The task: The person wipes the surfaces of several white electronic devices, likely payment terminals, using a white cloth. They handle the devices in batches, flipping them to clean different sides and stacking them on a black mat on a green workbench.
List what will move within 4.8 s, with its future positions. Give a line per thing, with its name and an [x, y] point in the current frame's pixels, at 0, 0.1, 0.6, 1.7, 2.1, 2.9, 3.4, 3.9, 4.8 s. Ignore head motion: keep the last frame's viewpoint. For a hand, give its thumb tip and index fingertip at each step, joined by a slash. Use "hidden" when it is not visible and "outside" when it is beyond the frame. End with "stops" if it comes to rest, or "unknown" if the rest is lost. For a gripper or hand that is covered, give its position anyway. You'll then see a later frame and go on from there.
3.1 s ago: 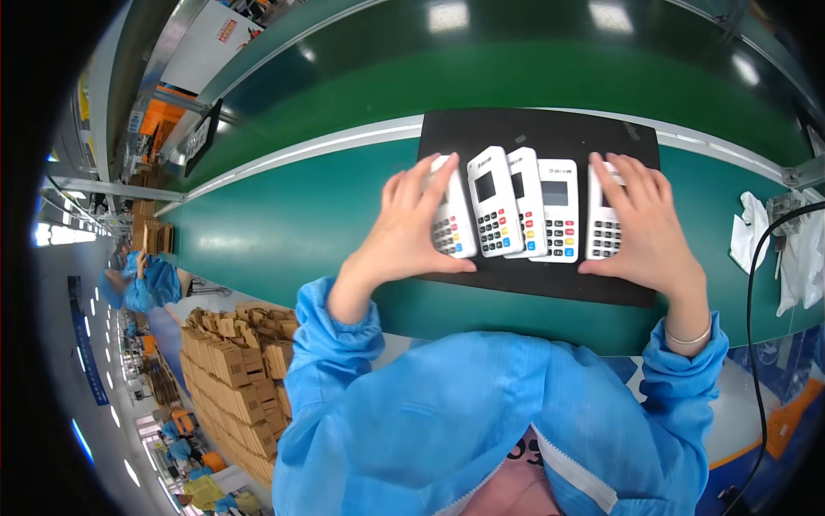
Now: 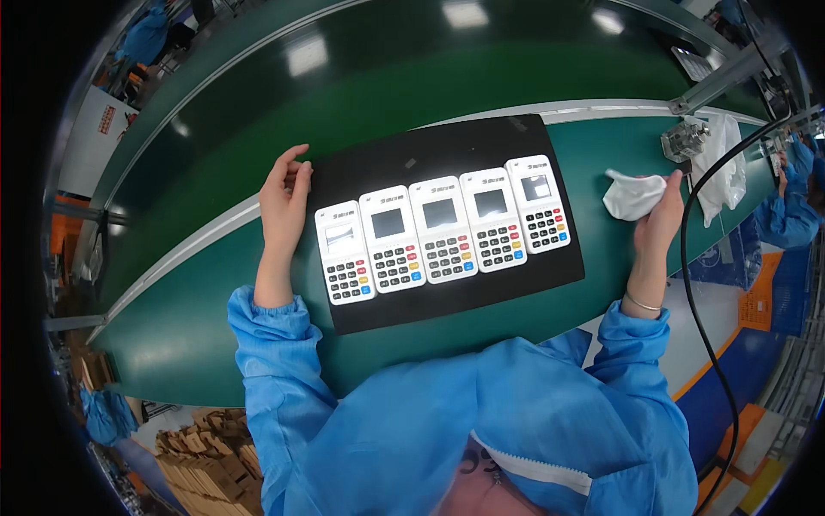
white cloth: [633, 195] [594, 181] [549, 190] [517, 219] [479, 216] [615, 192] [614, 175] [359, 178] [453, 226]
left hand: [305, 168]/[304, 150] [306, 170]/[306, 153] [309, 178]/[312, 165] [315, 178]/[319, 163] [320, 179]/[322, 164] [327, 177]/[329, 162] [319, 255]/[312, 208] [361, 298]/[329, 207] [362, 297]/[330, 206]
right hand: [675, 176]/[660, 165] [619, 174]/[617, 165] [560, 208]/[545, 180] [537, 227]/[515, 211] [501, 234]/[465, 212] [608, 153]/[612, 163] [617, 148]/[619, 148] [375, 205]/[360, 192] [425, 175]/[434, 191]

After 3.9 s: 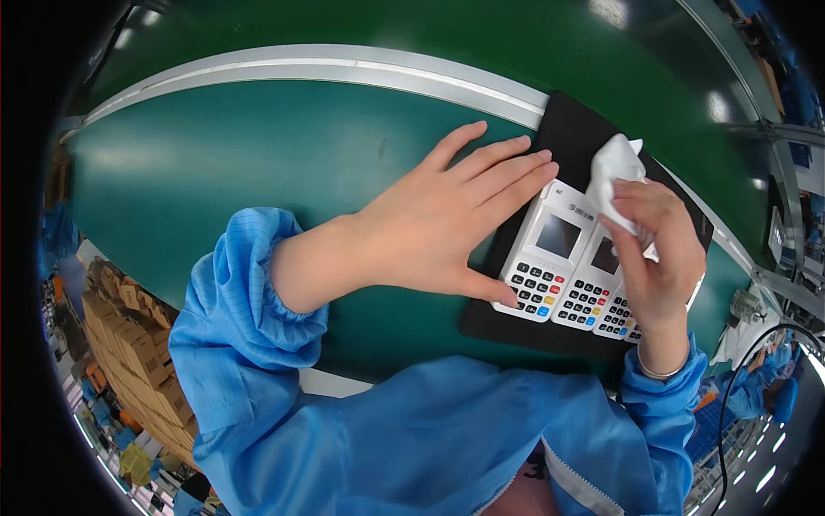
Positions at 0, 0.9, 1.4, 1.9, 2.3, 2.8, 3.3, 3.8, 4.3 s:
white cloth: [616, 181] [642, 297] [578, 266] [558, 250] [562, 257] [641, 308] [718, 284] [710, 281] [737, 307]
left hand: [503, 295]/[547, 168] [507, 296]/[550, 169] [513, 295]/[551, 173] [515, 293]/[552, 174] [518, 292]/[552, 172] [512, 295]/[556, 172] [486, 299]/[535, 165] [451, 284]/[501, 151] [471, 226]/[476, 137]
right hand: [606, 221]/[618, 205] [692, 269]/[678, 278] [552, 262]/[573, 244] [550, 270]/[550, 254] [549, 265]/[554, 248] [711, 318]/[692, 325] [741, 308]/[737, 308] [729, 296]/[734, 286] [740, 318]/[748, 313]

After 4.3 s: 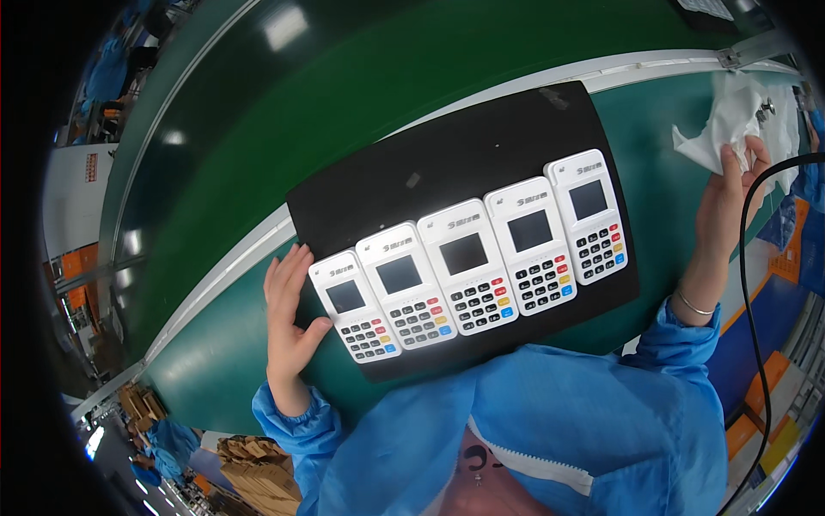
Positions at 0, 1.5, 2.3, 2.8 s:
white cloth: [719, 132] [446, 367] [466, 348] [470, 345]
black mat: [462, 232] [312, 343] [183, 154] [177, 152]
white payment terminal: [353, 308] [240, 382] [149, 206] [145, 208]
white payment terminal: [406, 286] [261, 376] [157, 188] [154, 190]
white payment terminal: [469, 267] [287, 374] [167, 171] [163, 170]
white payment terminal: [532, 246] [322, 368] [181, 150] [176, 148]
white payment terminal: [589, 217] [363, 355] [199, 121] [192, 123]
left hand: [336, 322]/[308, 255] [345, 404]/[293, 395] [195, 217]/[169, 222] [216, 217]/[206, 208]
right hand: [732, 145]/[740, 128] [464, 352]/[408, 349] [477, 347]/[451, 347] [475, 349]/[452, 346]

